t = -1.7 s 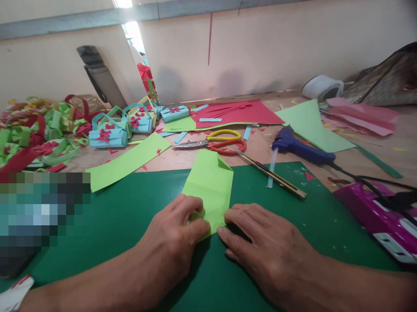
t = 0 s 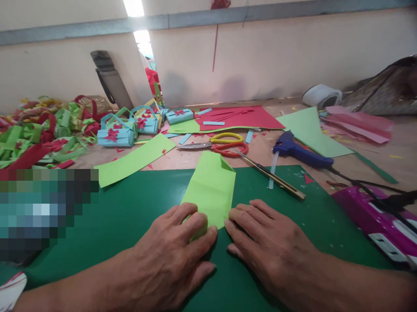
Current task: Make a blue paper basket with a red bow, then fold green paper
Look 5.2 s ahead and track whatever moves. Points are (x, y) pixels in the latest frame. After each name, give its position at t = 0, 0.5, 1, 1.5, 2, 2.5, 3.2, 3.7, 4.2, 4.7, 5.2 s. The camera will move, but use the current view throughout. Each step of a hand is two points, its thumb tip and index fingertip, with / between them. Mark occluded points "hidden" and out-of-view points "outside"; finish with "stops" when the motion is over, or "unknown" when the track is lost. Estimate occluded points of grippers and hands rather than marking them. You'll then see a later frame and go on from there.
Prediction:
left hand: (213, 265)/(217, 245) (211, 260)/(209, 249) (197, 257)/(197, 264) (178, 227)/(193, 230) (179, 227)/(195, 228) (192, 244)/(205, 248) (198, 250)/(205, 250) (197, 250)/(206, 248) stops
right hand: (231, 241)/(227, 234) (225, 229)/(233, 239) (215, 235)/(222, 249) (204, 242)/(210, 252) (216, 235)/(221, 243) (227, 229)/(232, 239) (217, 226)/(224, 239) (222, 231)/(227, 236) (225, 230)/(229, 233) stops

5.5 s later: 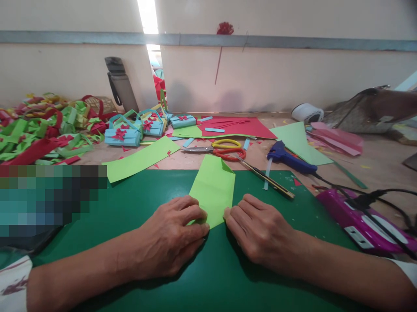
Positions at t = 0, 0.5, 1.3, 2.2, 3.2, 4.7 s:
left hand: (205, 237)/(212, 237) (204, 237)/(210, 239) (205, 236)/(213, 237) (203, 236)/(209, 235) (212, 232)/(212, 214) (204, 232)/(208, 223)
right hand: (231, 219)/(232, 225) (230, 218)/(232, 226) (231, 217)/(236, 229) (226, 232)/(223, 229) (238, 214)/(230, 218) (228, 234)/(212, 219)

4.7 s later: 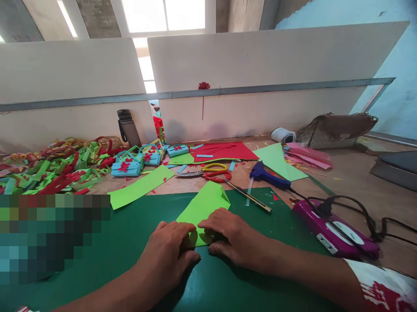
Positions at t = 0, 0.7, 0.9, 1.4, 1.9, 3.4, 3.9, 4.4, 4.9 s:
creased lime green paper sheet: (202, 211) (196, 220) (196, 221) (209, 223) (211, 223) (203, 221) (200, 221) (202, 227) (194, 233)
left hand: (192, 249)/(196, 240) (198, 268)/(192, 277) (193, 281)/(186, 285) (194, 286)/(183, 292) (196, 276)/(181, 286) (187, 222)/(190, 217) (168, 200)/(171, 196) (169, 204)/(172, 197) (183, 199)/(175, 203)
right hand: (212, 248)/(198, 234) (210, 233)/(201, 228) (211, 231)/(200, 218) (211, 227)/(202, 201) (214, 224)/(206, 208) (232, 230)/(224, 248) (238, 230)/(230, 253) (233, 264)/(231, 276) (220, 287)/(227, 288)

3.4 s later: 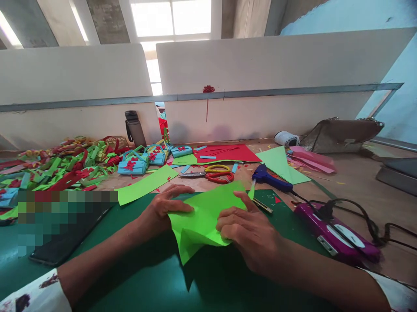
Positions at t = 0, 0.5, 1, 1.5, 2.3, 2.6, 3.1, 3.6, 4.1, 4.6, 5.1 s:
creased lime green paper sheet: (207, 218) (203, 218) (205, 224) (197, 230) (188, 217) (193, 220) (193, 220) (190, 224) (209, 256) (214, 246) (215, 241)
left hand: (191, 219)/(194, 214) (173, 198)/(175, 194) (173, 202)/(176, 195) (187, 198)/(179, 202) (173, 189)/(164, 199) (175, 192)/(170, 204) (170, 190)/(161, 200) (167, 189)/(155, 197) (190, 212)/(175, 217) (171, 192)/(166, 200) (177, 212)/(170, 212)
right hand: (234, 227)/(226, 243) (240, 228)/(232, 248) (234, 259)/(232, 271) (221, 281)/(228, 283) (224, 217)/(222, 218) (227, 196)/(237, 167) (227, 197)/(228, 203) (226, 210)/(216, 201) (225, 208)/(222, 187) (235, 195)/(233, 178) (234, 193)/(233, 177)

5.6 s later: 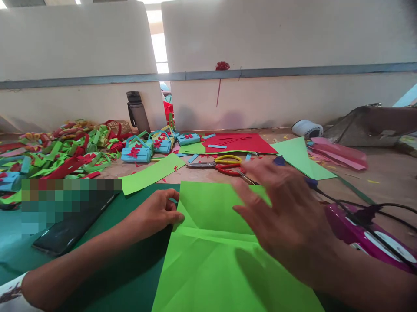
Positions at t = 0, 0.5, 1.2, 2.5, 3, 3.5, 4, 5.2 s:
creased lime green paper sheet: (227, 251) (219, 246) stops
left hand: (185, 217)/(185, 207) (180, 206)/(191, 192) (185, 206)/(191, 211) (177, 233)/(194, 230) (183, 226)/(184, 234) (184, 216)/(191, 218) unknown
right hand: (242, 202)/(230, 184) (217, 225)/(210, 222) (218, 224)/(207, 228) (219, 237)/(209, 239) (219, 240)/(211, 240) (219, 235)/(208, 238) stops

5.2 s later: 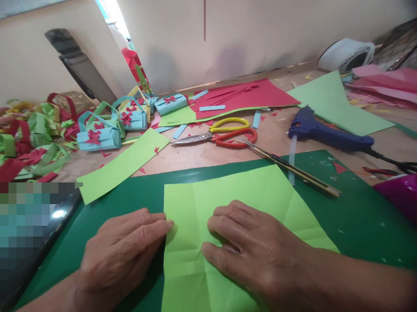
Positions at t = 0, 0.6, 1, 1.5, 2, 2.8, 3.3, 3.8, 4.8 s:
creased lime green paper sheet: (225, 279) (239, 264) (225, 289) (225, 290) (226, 283) (238, 290) (235, 283) (240, 272) (236, 261)
right hand: (224, 260)/(208, 256) (214, 252)/(215, 258) (220, 260)/(201, 255) (222, 267)/(204, 253) (224, 255)/(205, 244) (227, 253)/(210, 244) (234, 253)/(213, 255) (238, 239)/(229, 249) (234, 212)/(226, 217)

